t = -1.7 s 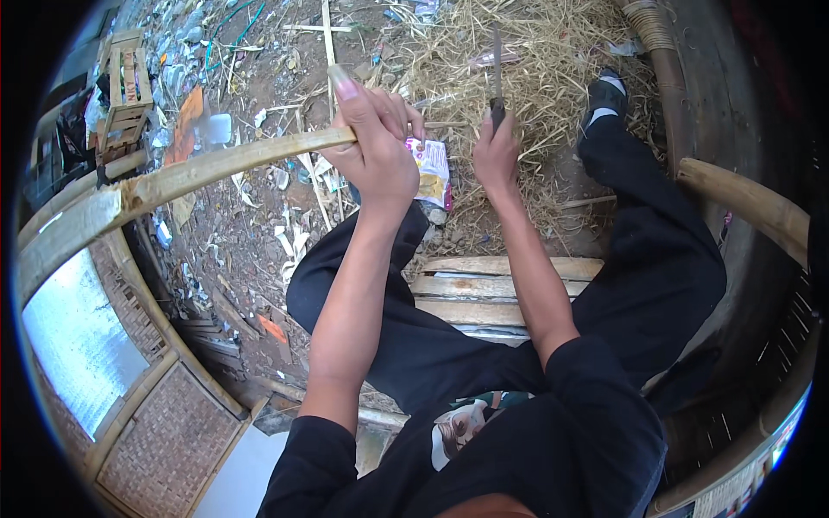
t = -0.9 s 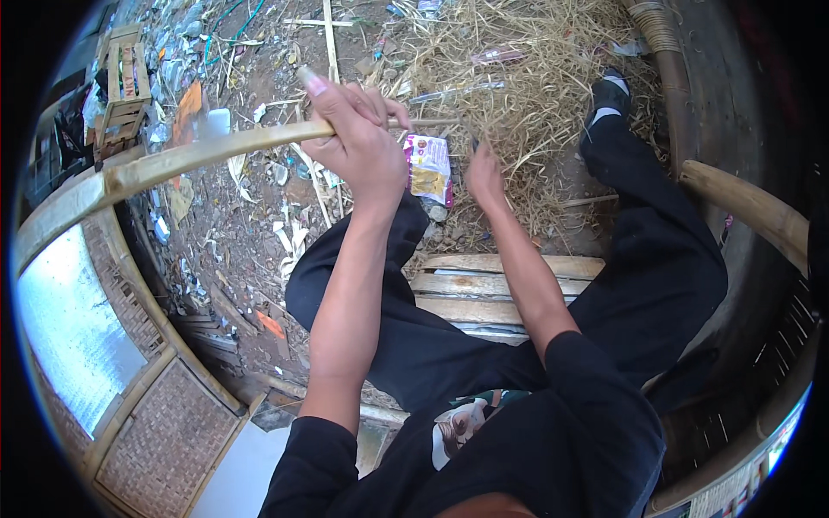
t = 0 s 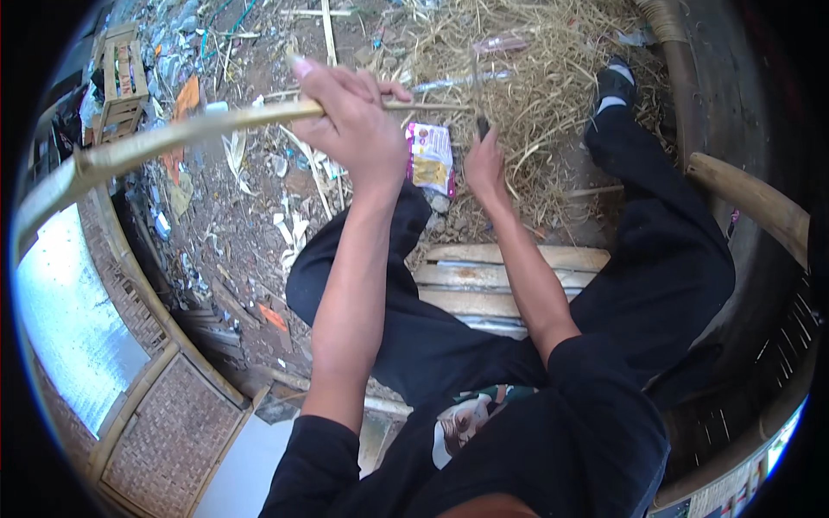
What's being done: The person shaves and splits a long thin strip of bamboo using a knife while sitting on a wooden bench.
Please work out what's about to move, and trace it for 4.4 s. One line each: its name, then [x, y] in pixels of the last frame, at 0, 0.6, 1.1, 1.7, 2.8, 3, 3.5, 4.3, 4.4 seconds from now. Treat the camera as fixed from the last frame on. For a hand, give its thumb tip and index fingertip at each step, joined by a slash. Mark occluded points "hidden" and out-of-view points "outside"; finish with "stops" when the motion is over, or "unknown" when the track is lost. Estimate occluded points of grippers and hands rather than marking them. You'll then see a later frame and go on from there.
long thin bamboo strip: [272, 113] [280, 99] [284, 127] [277, 161] [269, 161] [218, 161] [176, 298] [244, 324] [242, 324]
knife with black handle: [478, 106] [485, 126] [490, 113] [490, 97] [490, 108] [488, 128] [483, 80] [458, 190] [462, 178]
left hand: [298, 60]/[350, 97] [311, 49]/[359, 87] [349, 56]/[383, 112] [351, 84]/[371, 141] [325, 81]/[358, 132] [260, 97]/[310, 129] [131, 301]/[165, 300] [259, 422]/[232, 413] [251, 419]/[221, 415]
right hand: [480, 141]/[489, 128] [482, 141]/[491, 129] [491, 130]/[500, 124] [484, 136]/[495, 119] [477, 143]/[490, 129] [481, 147]/[491, 140] [468, 79]/[483, 66] [504, 202]/[520, 174] [516, 196]/[536, 164]

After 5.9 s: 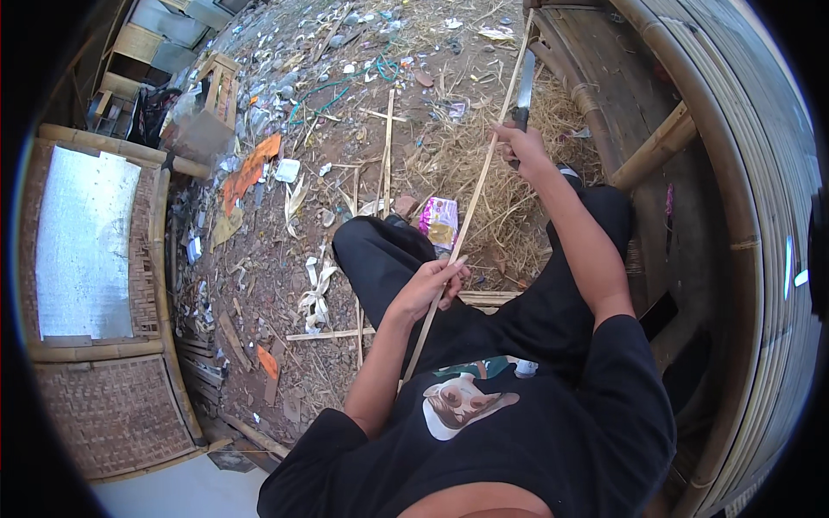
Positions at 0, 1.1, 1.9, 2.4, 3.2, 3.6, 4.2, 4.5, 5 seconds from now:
long thin bamboo strip: [474, 201] [460, 239] [450, 251] [460, 245] [449, 248] [455, 245] [467, 239] [472, 243] [440, 255]
knife with black handle: [523, 101] [466, 239] [467, 219] [492, 181] [477, 199] [464, 210] [467, 193] [476, 194] [515, 142]
left hand: [459, 257]/[467, 269] [471, 250]/[464, 257] [466, 249]/[457, 263] [470, 259]/[463, 269] [460, 254]/[457, 261] [463, 249]/[466, 261] [469, 242]/[469, 260] [473, 251]/[472, 270] [437, 287]/[434, 304]
right hand: [493, 122]/[501, 128] [485, 242]/[492, 239] [486, 210]/[490, 210] [512, 176]/[517, 176] [488, 212]/[510, 219] [490, 214]/[497, 212] [497, 187]/[504, 184] [502, 186]/[510, 182] [534, 161]/[542, 162]

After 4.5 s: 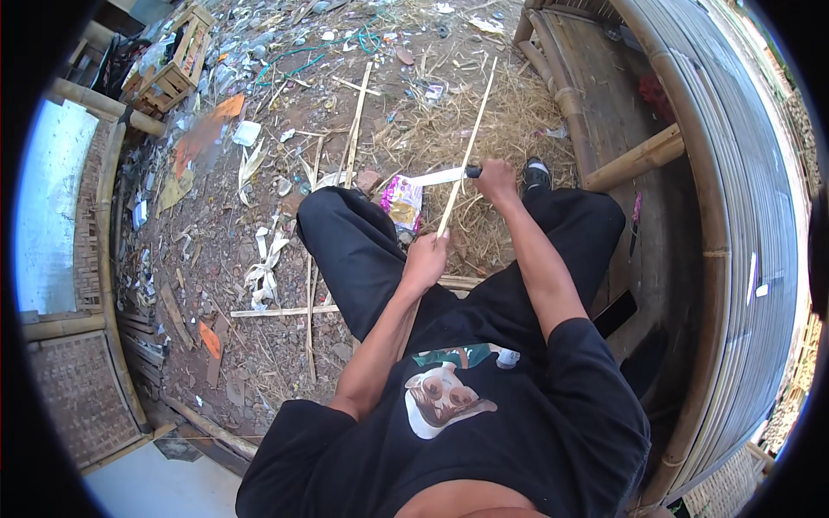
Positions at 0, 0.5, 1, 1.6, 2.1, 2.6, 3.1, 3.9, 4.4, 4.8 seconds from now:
long thin bamboo strip: [444, 223] [414, 231] [368, 191] [475, 110] [473, 145] [433, 164] [440, 209] [441, 220] [436, 211] [434, 220]
knife with black handle: [448, 175] [496, 129] [421, 155] [493, 77] [513, 63] [424, 154] [435, 205] [434, 227] [426, 221] [476, 181]
left hand: [445, 231]/[441, 250] [409, 265]/[404, 282] [346, 220]/[328, 228] [424, 93]/[410, 78] [460, 168]/[470, 186] [430, 188]/[438, 199] [438, 222]/[440, 221] [439, 230]/[439, 239] [436, 230]/[437, 236] [423, 243]/[424, 252]
right hand: [476, 170]/[484, 167] [512, 150]/[518, 152] [457, 142]/[444, 126] [466, 98]/[464, 112] [499, 74]/[494, 91] [448, 167]/[462, 174] [461, 215]/[467, 212] [463, 239]/[469, 236] [456, 223]/[461, 222] [487, 199]/[492, 199]

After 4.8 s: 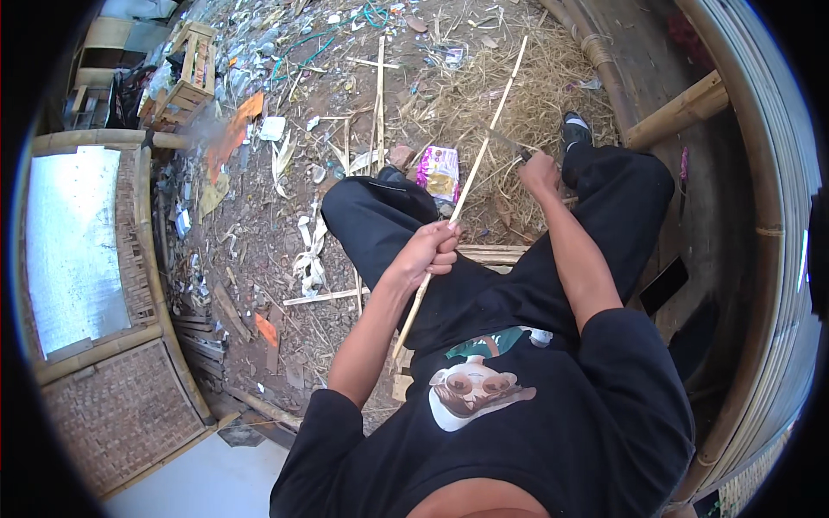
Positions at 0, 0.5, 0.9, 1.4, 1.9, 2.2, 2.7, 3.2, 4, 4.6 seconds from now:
long thin bamboo strip: [464, 196] [463, 194] [458, 195] [451, 206] [443, 216] [437, 215] [441, 201] [453, 153] [457, 180] [466, 188]
knife with black handle: [510, 145] [461, 182] [485, 164] [460, 184] [479, 160] [465, 160] [467, 138] [460, 143] [454, 159] [465, 164]
right hand: [524, 163]/[530, 162] [494, 191]/[498, 189] [500, 180]/[506, 179] [490, 194]/[493, 193] [508, 166]/[511, 167] [488, 181]/[495, 179] [485, 152]/[491, 154] [475, 155]/[483, 158] [475, 169]/[487, 170] [489, 162]/[495, 161]

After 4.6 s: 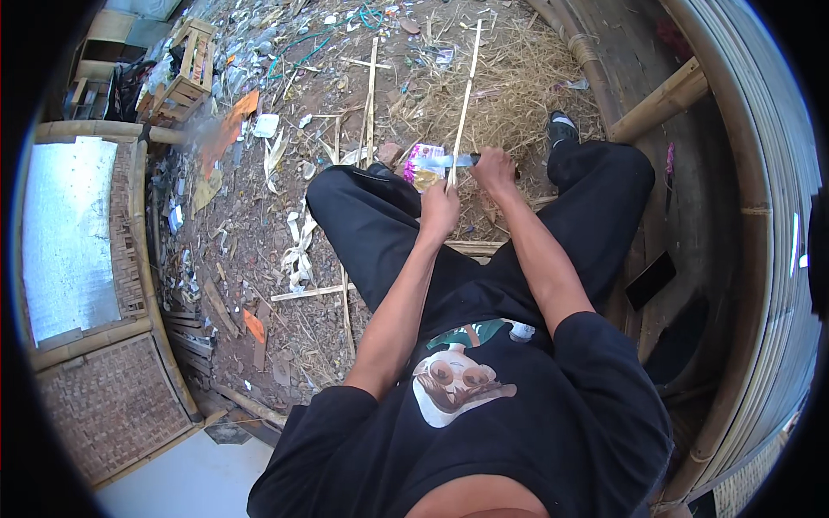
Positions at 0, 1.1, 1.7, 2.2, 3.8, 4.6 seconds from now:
long thin bamboo strip: [451, 183] [448, 174] [441, 185] [437, 198] [428, 240] [427, 237]
knife with black handle: [451, 161] [480, 116] [458, 125] [446, 136] [450, 157] [429, 178]
left hand: [454, 179]/[450, 187] [451, 175]/[449, 190] [440, 191]/[438, 202] [439, 205]/[436, 215] [425, 263]/[427, 279] [426, 258]/[430, 273]
right hand: [474, 158]/[481, 158] [497, 140]/[505, 140] [485, 141]/[490, 141] [481, 143]/[484, 143] [480, 167]/[483, 165] [466, 176]/[470, 173]

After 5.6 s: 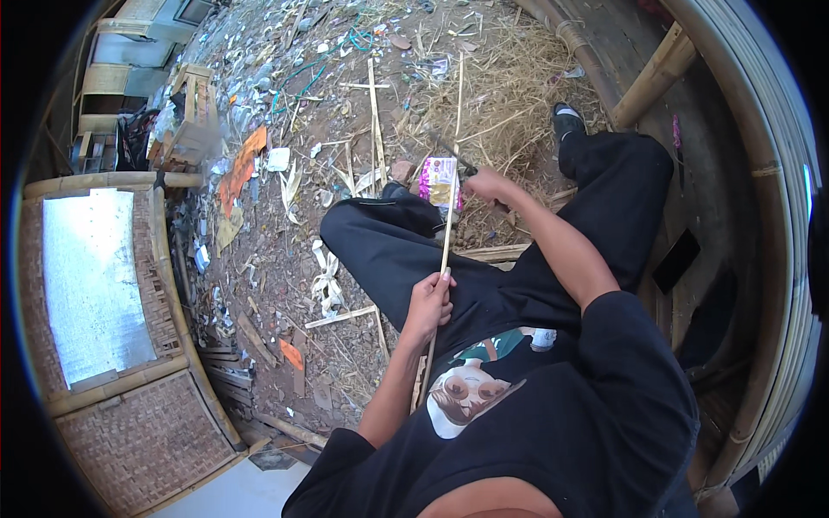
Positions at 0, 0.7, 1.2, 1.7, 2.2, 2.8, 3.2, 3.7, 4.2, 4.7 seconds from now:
long thin bamboo strip: [447, 243] [445, 244] [450, 239] [450, 242] [459, 238] [458, 255] [442, 227] [462, 212] [448, 212] [451, 210]
knife with black handle: [457, 157] [441, 186] [475, 145] [503, 114] [499, 134] [504, 119] [472, 122] [499, 109] [453, 174] [440, 192]
left hand: [447, 270]/[453, 282] [444, 270]/[450, 283] [442, 271]/[450, 282] [444, 272]/[453, 282] [454, 271]/[460, 283] [459, 266]/[463, 279] [449, 229]/[451, 229] [459, 250]/[459, 258] [451, 212]/[455, 228] [453, 208]/[451, 218]
right hand: [478, 180]/[485, 181] [475, 178]/[480, 176] [478, 174]/[484, 181] [481, 123]/[483, 133] [481, 128]/[482, 138] [501, 125]/[509, 134] [457, 139]/[470, 152] [476, 118]/[474, 133] [476, 179]/[485, 177] [462, 195]/[471, 196]

